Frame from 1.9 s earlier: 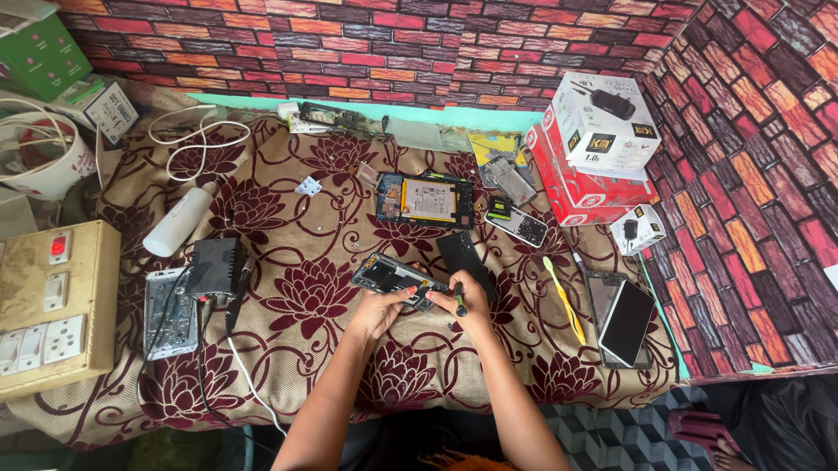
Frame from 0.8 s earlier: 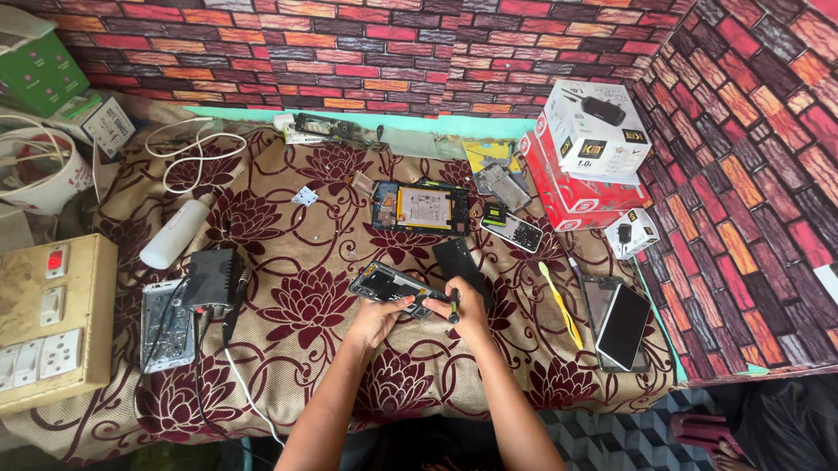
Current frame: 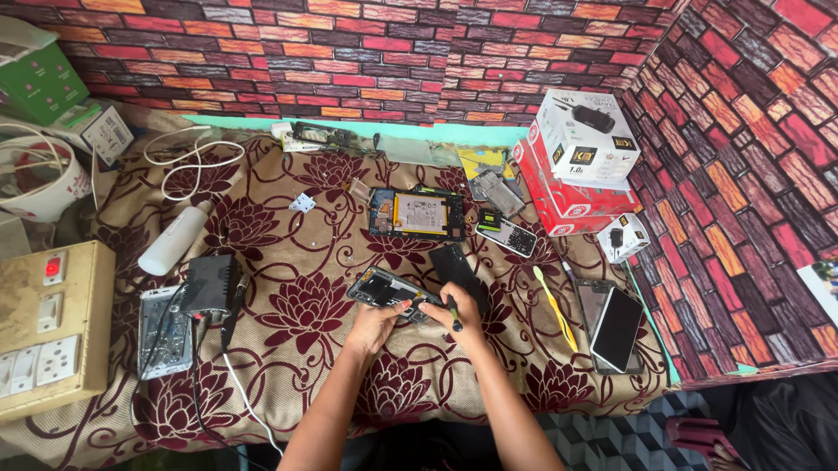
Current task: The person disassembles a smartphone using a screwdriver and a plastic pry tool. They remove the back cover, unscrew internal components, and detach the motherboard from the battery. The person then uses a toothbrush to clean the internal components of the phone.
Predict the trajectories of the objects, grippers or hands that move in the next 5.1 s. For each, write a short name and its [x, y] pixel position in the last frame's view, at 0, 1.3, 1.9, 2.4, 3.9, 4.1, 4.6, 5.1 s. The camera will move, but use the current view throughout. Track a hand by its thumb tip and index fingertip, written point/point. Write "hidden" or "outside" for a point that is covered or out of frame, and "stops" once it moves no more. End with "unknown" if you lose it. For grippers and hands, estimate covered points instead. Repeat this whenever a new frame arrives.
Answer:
opened smartphone with blue circuit board: [390, 294] [391, 297] [388, 298] [385, 298] [382, 311] [382, 311] [393, 303] [400, 298]
black and yellow screwdriver: [453, 313] [436, 310] [423, 310] [419, 312] [414, 341] [416, 342] [425, 338] [430, 330]
left hand: [408, 302]/[404, 286] [408, 307]/[405, 291] [408, 314]/[404, 292] [407, 313]/[403, 292] [405, 316]/[410, 291] [410, 317]/[415, 284] [394, 283]/[412, 281] [347, 278]/[398, 268]
right hand: [421, 306]/[444, 307] [415, 311]/[434, 297] [401, 308]/[422, 292] [397, 304]/[417, 291] [401, 311]/[403, 307] [399, 312]/[405, 306] [417, 305]/[414, 300] [411, 305]/[422, 295]

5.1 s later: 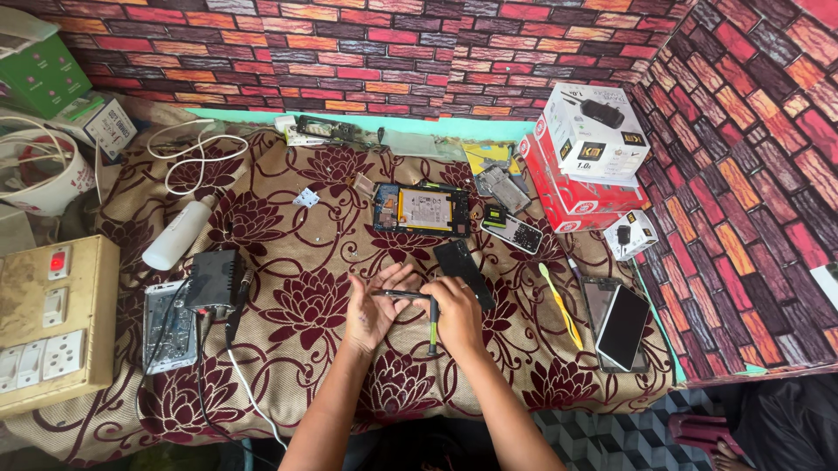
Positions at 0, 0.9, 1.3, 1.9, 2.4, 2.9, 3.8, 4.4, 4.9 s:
black and yellow screwdriver: [433, 327] [449, 325] [436, 326] [419, 324] [412, 322] [406, 324] [402, 317] [450, 270] [441, 297]
left hand: [350, 274]/[401, 264] [409, 307]/[412, 296] [408, 306]/[410, 295] [407, 304]/[409, 295] [407, 305]/[408, 295] [408, 306]/[409, 293] [407, 301]/[407, 293] [358, 278]/[416, 281] [364, 269]/[408, 268]
right hand: [414, 302]/[426, 292] [424, 307]/[444, 299] [423, 302]/[432, 296] [416, 301]/[418, 292] [406, 302]/[410, 287] [398, 298]/[409, 287] [402, 290]/[405, 284] [416, 271]/[429, 268] [443, 281]/[433, 273]

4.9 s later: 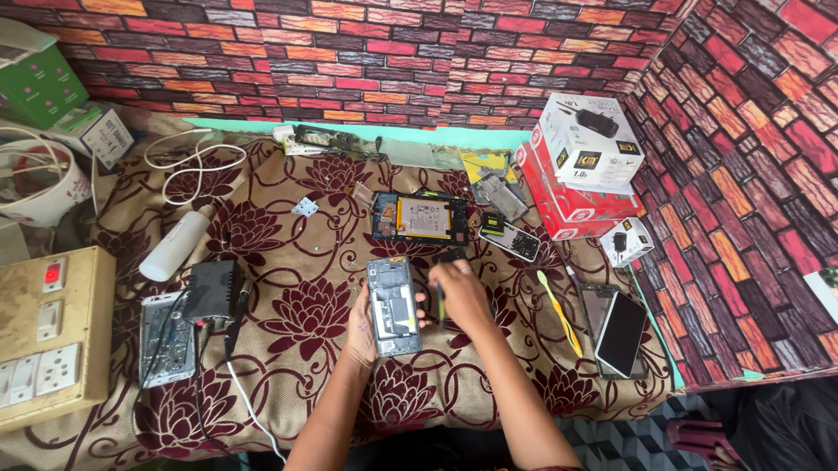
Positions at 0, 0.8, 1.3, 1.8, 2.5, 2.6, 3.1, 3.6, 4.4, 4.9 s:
black and yellow screwdriver: [441, 305] hidden hidden hidden [433, 324] stops
left hand: [365, 277]/[409, 276] [368, 281]/[401, 285] [370, 282]/[405, 286] [371, 283]/[404, 288] [374, 283]/[408, 288] [375, 282]/[411, 290] [378, 282]/[415, 291] [381, 282]/[418, 298] [383, 282]/[419, 300] [364, 276]/[401, 284]
right hand: [443, 289]/[433, 281] [410, 292]/[416, 292] [398, 308]/[420, 291] [398, 309]/[416, 295] [411, 282]/[419, 289] [418, 271]/[425, 285] [416, 262]/[423, 274] [416, 263]/[426, 278] [414, 263]/[419, 269] [396, 291]/[425, 273]

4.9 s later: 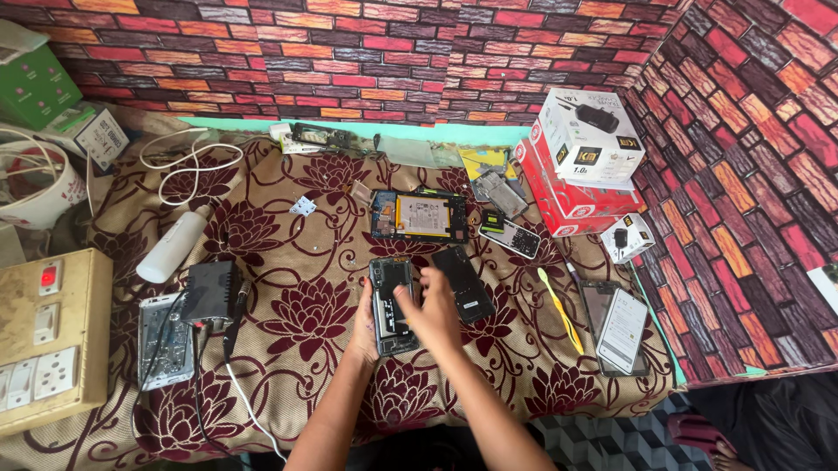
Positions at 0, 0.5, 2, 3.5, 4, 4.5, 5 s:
black plastic phone midframe: [394, 304] [390, 292] [482, 271] [501, 284] stops
left hand: [365, 278]/[403, 285] [361, 280]/[398, 286] [356, 278]/[407, 284] [356, 281]/[404, 279] [394, 298]/[395, 285] [402, 302]/[403, 289] [401, 306]/[410, 288]
right hand: [398, 292]/[427, 273] [375, 327]/[414, 286] [503, 282]/[485, 267] [401, 339]/[409, 320] [398, 338]/[409, 315] [406, 336]/[416, 318] [412, 309]/[410, 291]

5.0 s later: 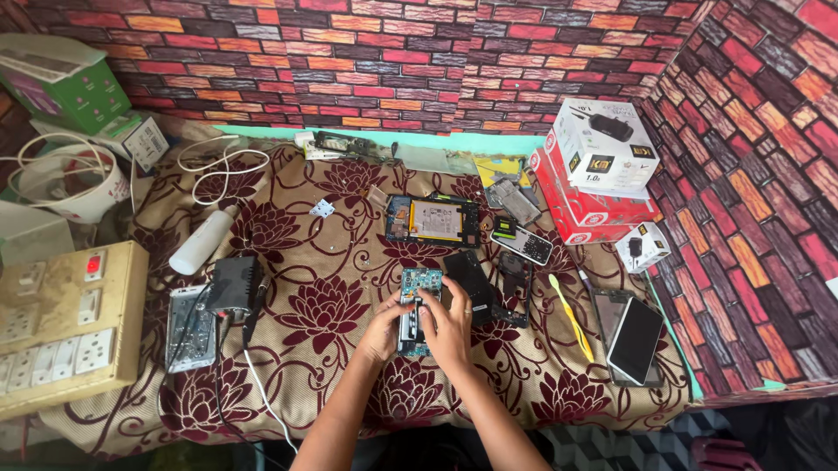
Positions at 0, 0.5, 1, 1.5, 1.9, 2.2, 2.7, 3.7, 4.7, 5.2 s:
left hand: [411, 305]/[421, 289] [410, 301]/[420, 290] [417, 316]/[419, 291] [417, 326]/[419, 289] [416, 328]/[419, 288] [418, 328]/[420, 288] [418, 327]/[421, 287] [401, 290]/[414, 287] [407, 298]/[416, 287] [410, 297]/[418, 288]
right hand: [423, 309]/[421, 291] [422, 319]/[426, 315] [428, 338]/[418, 334] [420, 298]/[421, 291] [415, 298]/[419, 290] [417, 296]/[420, 286] [420, 297]/[419, 286] [411, 300]/[414, 291] [439, 293]/[432, 266] [435, 302]/[430, 270]

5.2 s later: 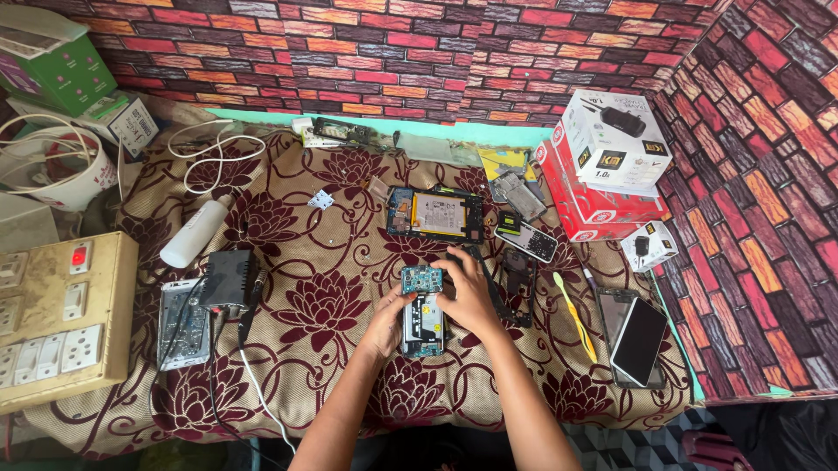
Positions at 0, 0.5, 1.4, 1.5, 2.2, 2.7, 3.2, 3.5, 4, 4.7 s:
right hand: [440, 300]/[435, 267] [440, 298]/[440, 272] [422, 282]/[413, 266] [423, 278]/[414, 267] [412, 271]/[416, 268] [413, 268]/[416, 281] [451, 267]/[440, 265] [444, 269]/[437, 268] [437, 260]/[437, 261] [439, 254]/[439, 268]

